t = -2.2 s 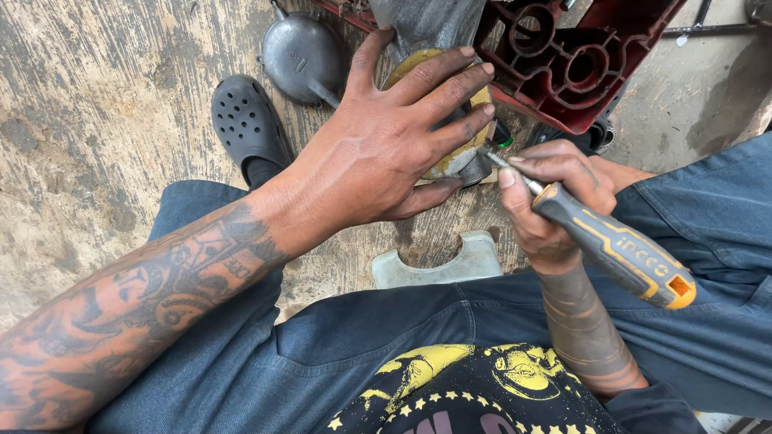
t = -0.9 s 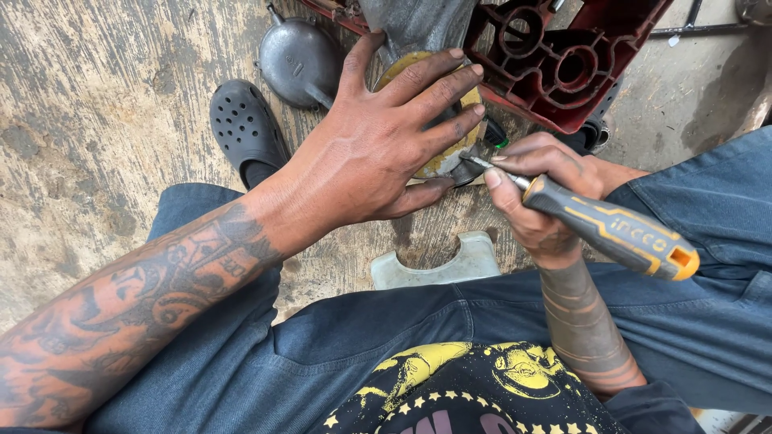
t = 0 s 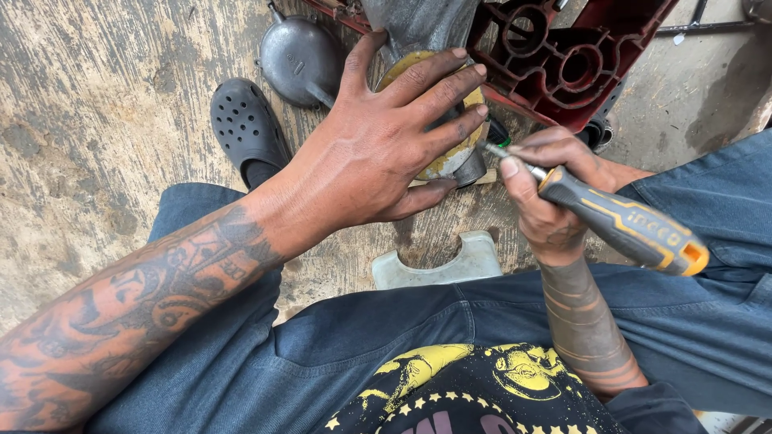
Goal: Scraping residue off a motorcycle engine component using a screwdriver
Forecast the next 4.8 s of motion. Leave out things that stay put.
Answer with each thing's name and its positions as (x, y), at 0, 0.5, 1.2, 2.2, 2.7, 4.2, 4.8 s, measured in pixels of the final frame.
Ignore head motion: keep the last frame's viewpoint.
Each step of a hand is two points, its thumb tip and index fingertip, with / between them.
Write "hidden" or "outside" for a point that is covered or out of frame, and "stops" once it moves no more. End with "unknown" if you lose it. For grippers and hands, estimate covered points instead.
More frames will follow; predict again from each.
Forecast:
grey and orange screwdriver: (597, 207) (589, 213) (582, 223) (576, 225) (576, 226) (588, 212) (588, 205)

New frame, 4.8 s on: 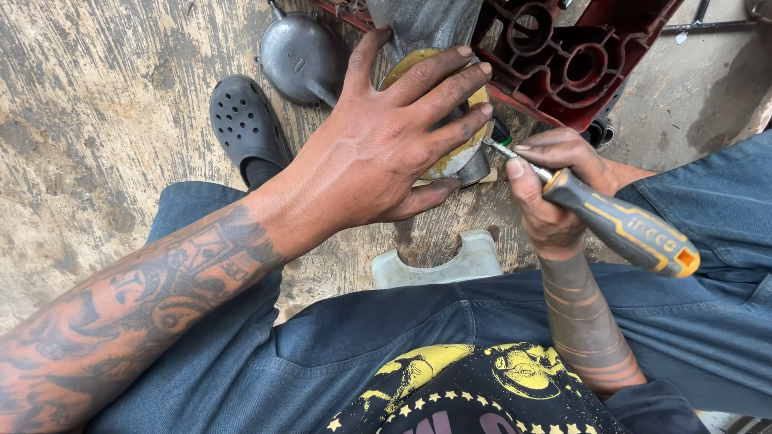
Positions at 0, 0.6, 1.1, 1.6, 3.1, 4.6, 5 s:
grey and orange screwdriver: (592, 206) (589, 212) (585, 216) (587, 213) (583, 217) (571, 222) (563, 230)
right hand: (516, 159)/(525, 158) (511, 155)/(525, 156) (507, 157)/(517, 159) (503, 159)/(514, 162) (501, 161)/(514, 163) (504, 159)/(518, 158) (489, 173)/(501, 173)

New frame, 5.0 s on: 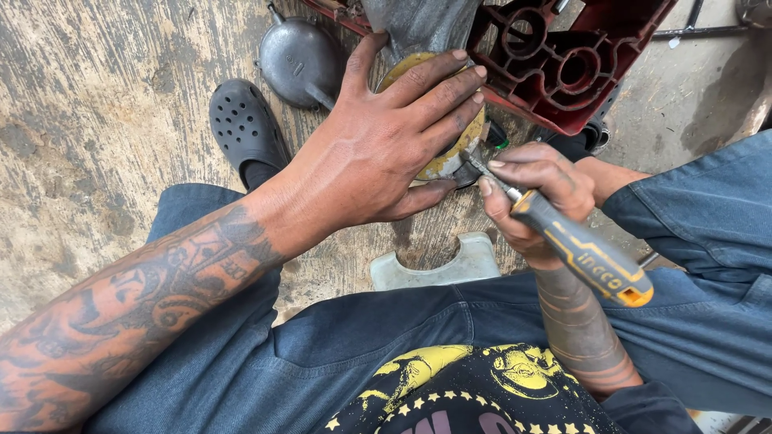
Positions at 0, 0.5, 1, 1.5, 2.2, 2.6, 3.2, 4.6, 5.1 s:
grey and orange screwdriver: (557, 229) (561, 227) (564, 224) (565, 220) (562, 226) (567, 220) (558, 228) (568, 219) (568, 214)
right hand: (484, 174)/(497, 174) (490, 169)/(501, 170) (495, 165)/(509, 170) (499, 155)/(512, 157) (488, 167)/(501, 170) (501, 158)/(510, 159) (488, 174)/(502, 177) (499, 173)/(513, 161) (503, 148)/(516, 154)

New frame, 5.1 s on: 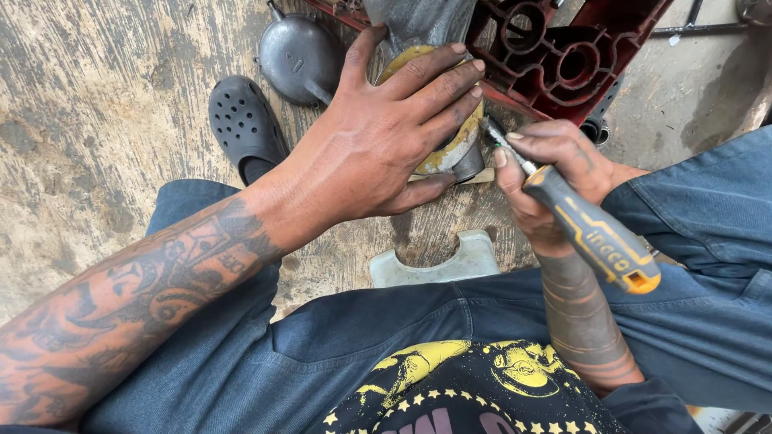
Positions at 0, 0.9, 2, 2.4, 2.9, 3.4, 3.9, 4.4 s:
grey and orange screwdriver: (568, 209) (562, 217) (548, 235) (560, 222) (549, 231) (532, 241) (543, 235) (551, 227)
right hand: (503, 143)/(516, 149) (498, 146)/(507, 152) (476, 182)/(486, 169) (495, 154)/(505, 158) (489, 172)/(500, 171) (464, 188)/(477, 180) (484, 179)/(491, 174) (494, 154)/(500, 164)

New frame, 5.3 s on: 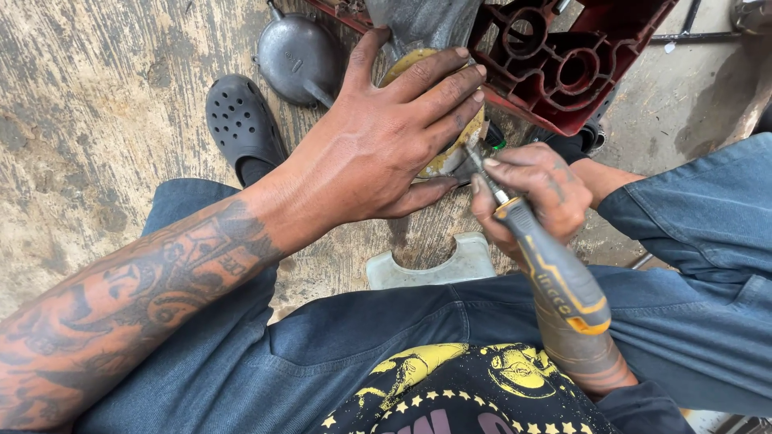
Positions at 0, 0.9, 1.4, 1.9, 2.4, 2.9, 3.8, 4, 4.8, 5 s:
grey and orange screwdriver: (534, 239) (570, 226) (565, 224) (555, 243) (530, 254) (546, 246) (531, 254) (539, 250) (544, 243) (553, 229)
left hand: (450, 186)/(477, 94) (465, 157)/(461, 147) (464, 157)/(460, 142) (457, 190)/(481, 111) stops
right hand: (479, 176)/(491, 170) (476, 183)/(501, 160) (489, 192)/(500, 165) (499, 189)/(504, 182) (473, 205)/(479, 193) (487, 194)/(496, 188) (471, 205)/(477, 195) (485, 196)/(492, 189) (489, 190)/(494, 183) (502, 174)/(508, 172)

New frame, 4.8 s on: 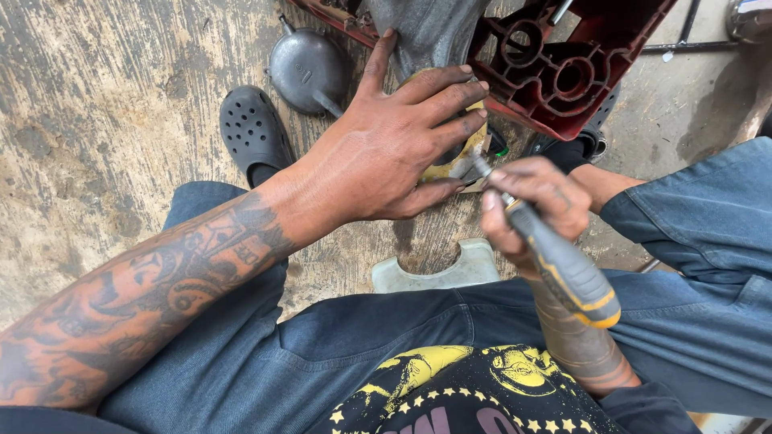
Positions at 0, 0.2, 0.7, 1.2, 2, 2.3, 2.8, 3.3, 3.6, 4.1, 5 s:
grey and orange screwdriver: (544, 241) (552, 228) (548, 236) (539, 243) (535, 248) (537, 246) (546, 242) (549, 232) (546, 239) (547, 233) (540, 240)
right hand: (490, 191)/(496, 184) (502, 176)/(508, 174) (495, 185)/(499, 183) (483, 198)/(488, 189) (475, 205)/(482, 194) (478, 204)/(482, 192) (484, 199)/(495, 190) (493, 184)/(499, 176) (487, 193)/(494, 184) (489, 184)/(497, 178) (484, 196)/(490, 188)

